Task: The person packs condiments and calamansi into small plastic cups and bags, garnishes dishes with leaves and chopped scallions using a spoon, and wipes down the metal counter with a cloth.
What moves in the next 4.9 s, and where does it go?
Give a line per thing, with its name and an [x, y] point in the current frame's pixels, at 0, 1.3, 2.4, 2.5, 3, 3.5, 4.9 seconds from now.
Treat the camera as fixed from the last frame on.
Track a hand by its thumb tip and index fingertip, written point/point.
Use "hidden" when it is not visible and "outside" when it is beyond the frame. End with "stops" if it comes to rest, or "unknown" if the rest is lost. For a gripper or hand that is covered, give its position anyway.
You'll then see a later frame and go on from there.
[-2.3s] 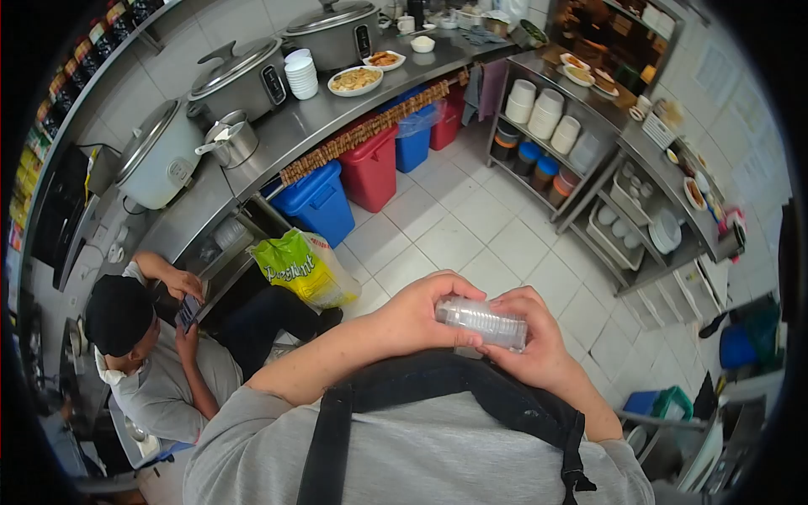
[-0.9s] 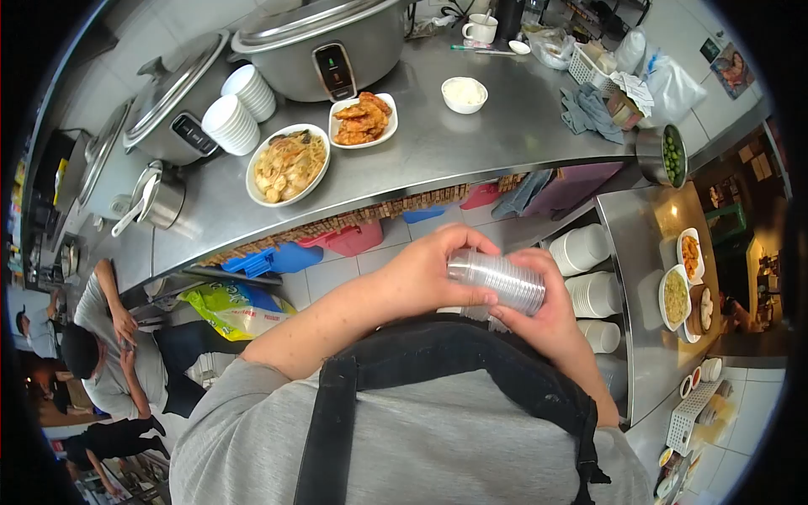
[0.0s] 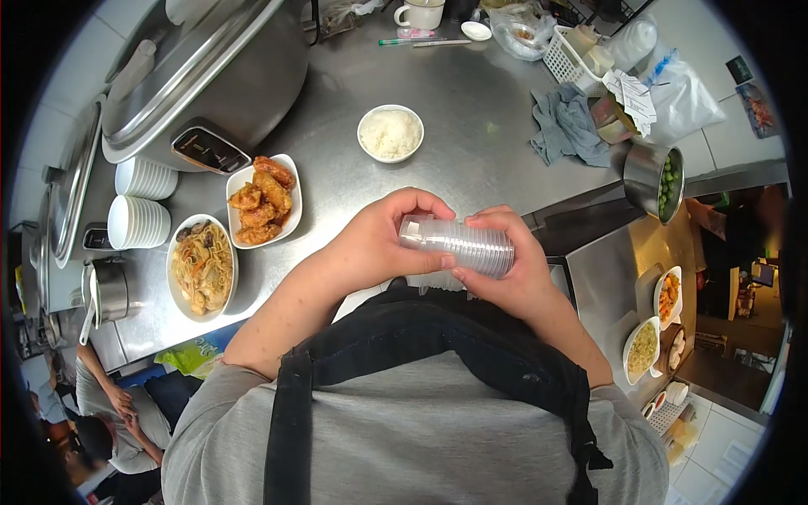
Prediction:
stack of clear plastic cups in sleeve: [467, 246] [506, 241] [498, 238] [493, 239] [457, 233] [449, 226] [462, 227]
clear sauce cup with hinged lid: [412, 232] [459, 228] [456, 231] [448, 231] [406, 233] [395, 224] [404, 227]
left hand: [449, 260]/[450, 218] [488, 252]/[490, 220] [480, 255]/[478, 219] [473, 258]/[474, 221] [437, 257]/[437, 223] [423, 242]/[422, 212] [435, 255]/[435, 211]
right hand: [458, 269]/[472, 222] [500, 267]/[502, 222] [486, 261]/[496, 222] [482, 265]/[490, 221] [453, 257]/[452, 211] [447, 245]/[450, 201] [457, 250]/[459, 207]

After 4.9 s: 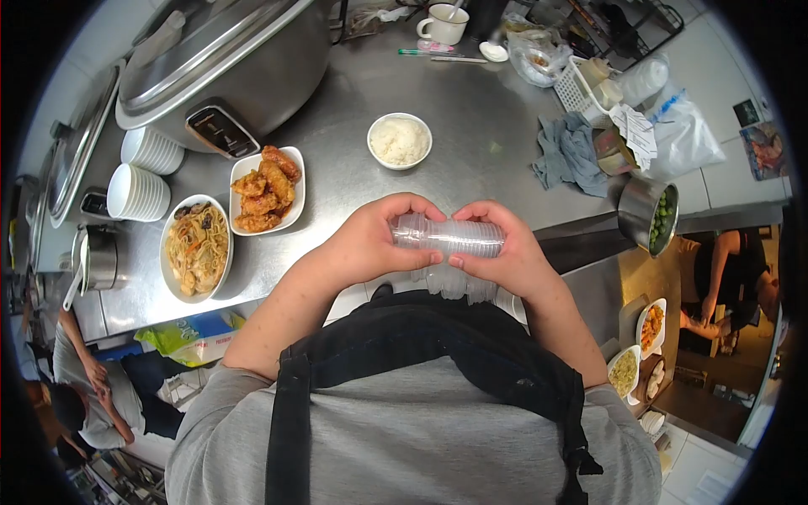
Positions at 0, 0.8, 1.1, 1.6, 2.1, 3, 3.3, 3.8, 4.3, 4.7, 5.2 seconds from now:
stack of clear plastic cups in sleeve: [461, 237] [500, 280] [503, 279] [533, 301] [546, 317] [545, 290] [554, 297] [544, 296] [542, 287] [470, 253] [479, 202]
clear sauce cup with hinged lid: [405, 231] [468, 272] [474, 274] [512, 294] [520, 306] [515, 279] [525, 289] [506, 286] [478, 268] [393, 238] [412, 180]
left hand: [432, 261]/[436, 220] [480, 300]/[500, 260] [476, 294]/[499, 255] [508, 313]/[535, 276] [513, 331]/[546, 298] [516, 307]/[538, 262] [523, 314]/[549, 276] [513, 313]/[538, 275] [497, 304]/[519, 250] [424, 273]/[432, 220] [435, 212]/[433, 158]
right hand: [454, 258]/[460, 218] [496, 304]/[511, 259] [504, 309]/[521, 263] [531, 333]/[549, 294] [541, 340]/[561, 301] [542, 317]/[556, 273] [549, 323]/[562, 282] [543, 320]/[555, 281] [528, 302]/[545, 258] [464, 281]/[470, 214] [478, 233]/[476, 172]

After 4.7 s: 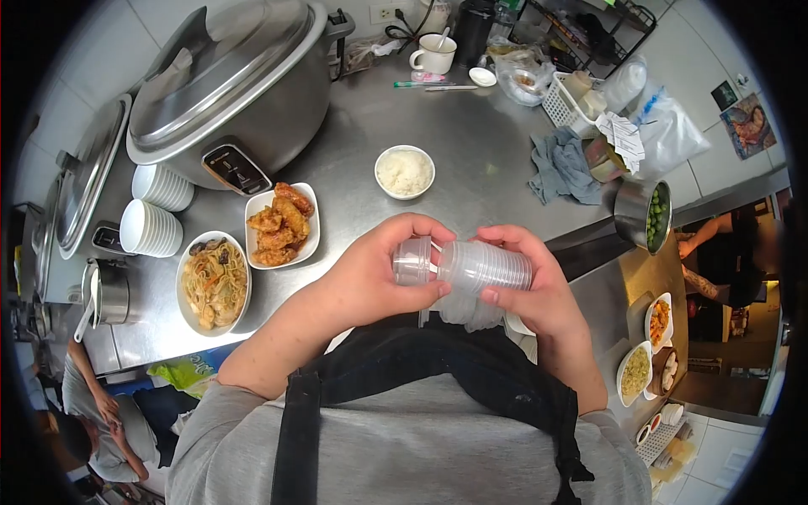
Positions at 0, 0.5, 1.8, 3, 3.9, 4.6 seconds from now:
stack of clear plastic cups in sleeve: [484, 268] [486, 223] [521, 86] [699, 32] hidden hidden
clear sauce cup with hinged lid: [414, 261] [426, 208] [447, 95] [398, 133] [477, 203] [573, 432]
left hand: [444, 290]/[447, 242] [449, 235]/[442, 187] [458, 123]/[458, 67] [414, 148]/[402, 115] [487, 211]/[489, 177] [581, 424]/[581, 415]
right hand: [481, 293]/[480, 233] [488, 250]/[481, 196] [532, 106]/[503, 53] [687, 19]/[708, 40] [509, 234]/[513, 206] [578, 433]/[581, 430]

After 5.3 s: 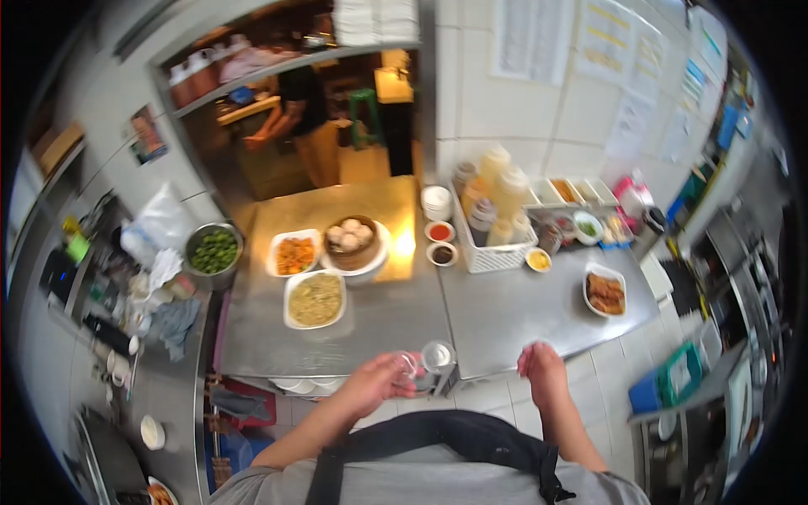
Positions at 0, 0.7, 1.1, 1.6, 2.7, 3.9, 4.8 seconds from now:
clear sauce cup with hinged lid: [432, 359] [546, 267] [548, 251] [542, 247] [543, 240] stops
small metal spoon: hidden [540, 223] [535, 218] [535, 216] [536, 216] [537, 210] [555, 240]
left hand: [398, 354]/[417, 355] [527, 270]/[532, 270] [537, 257]/[536, 257] [539, 250]/[537, 252] stops
right hand: [539, 339]/[528, 349] [552, 219]/[553, 215] [547, 206]/[546, 206] [548, 205]/[546, 206] [549, 198]/[546, 201] [553, 190]/[550, 191] [578, 229]/[575, 226]

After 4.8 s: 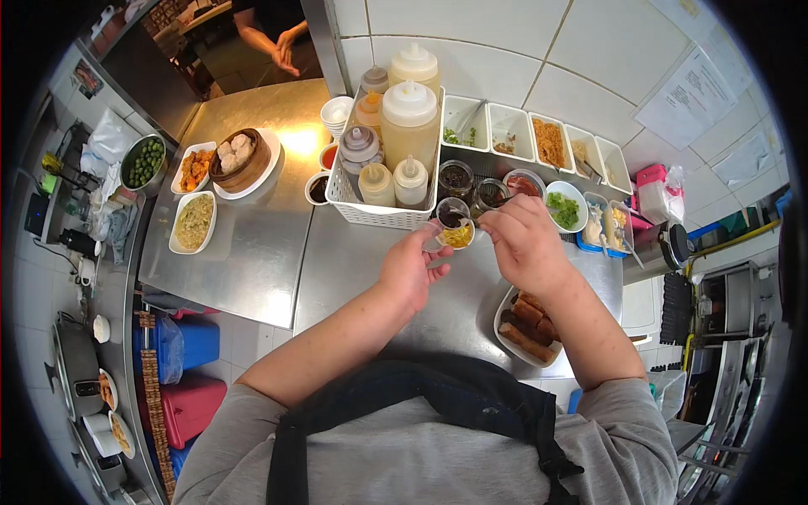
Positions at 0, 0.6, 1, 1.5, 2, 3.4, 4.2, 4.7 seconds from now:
clear sauce cup with hinged lid: [452, 215] [450, 215] [475, 239] [515, 234] [511, 228] stops
small metal spoon: [470, 218] [473, 170] [478, 176] stops
long metal spoon: [508, 196] [508, 196] [508, 196] [532, 194] [539, 198] [524, 198] [556, 220] [544, 228]
left hand: [434, 224]/[443, 222] [431, 223]/[440, 221] [453, 243]/[464, 243] [500, 236]/[504, 235] [496, 230]/[500, 229] [497, 230]/[497, 227] [499, 228]/[500, 225] [500, 230]/[505, 228]
right hand: [499, 223]/[491, 217] [490, 162]/[486, 159] [552, 195]/[565, 197] [563, 185]/[567, 184] [571, 195]/[573, 193] [560, 191]/[561, 189] [585, 226]/[586, 222] [574, 225]/[577, 222]

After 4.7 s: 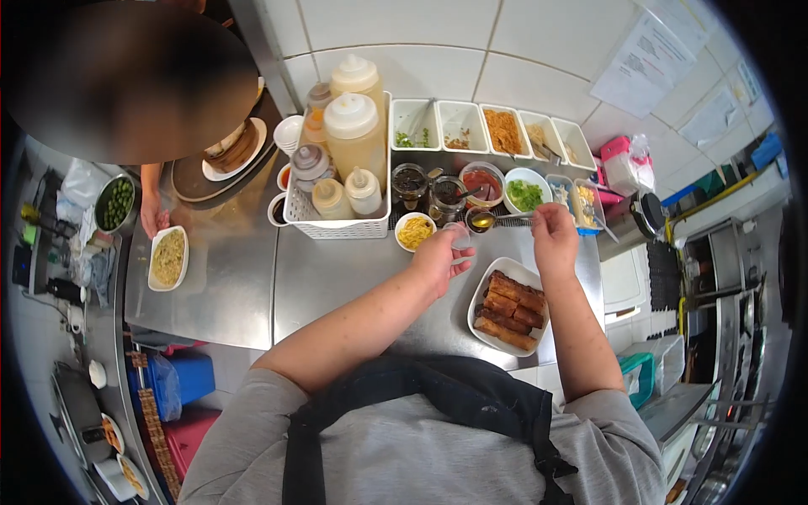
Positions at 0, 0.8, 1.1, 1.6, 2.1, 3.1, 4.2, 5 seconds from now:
clear sauce cup with hinged lid: [477, 221] [274, 359] [188, 375] [145, 366] [131, 303] [127, 291] [130, 291] [136, 292]
long metal spoon: [505, 217] [457, 210] hidden hidden hidden hidden hidden hidden
left hand: [460, 226]/[466, 223] [254, 372]/[271, 360] [173, 385]/[189, 371] [130, 376]/[143, 372] [121, 318]/[121, 302] [133, 312]/[129, 290] [130, 313]/[130, 292] [127, 292]/[133, 290]
right hand: [536, 210]/[538, 207] [479, 195]/[492, 174] [212, 378]/[187, 341] [155, 378]/[145, 356] [144, 307]/[137, 289] [134, 302]/[124, 292] [137, 301]/[134, 295] [134, 286]/[138, 287]

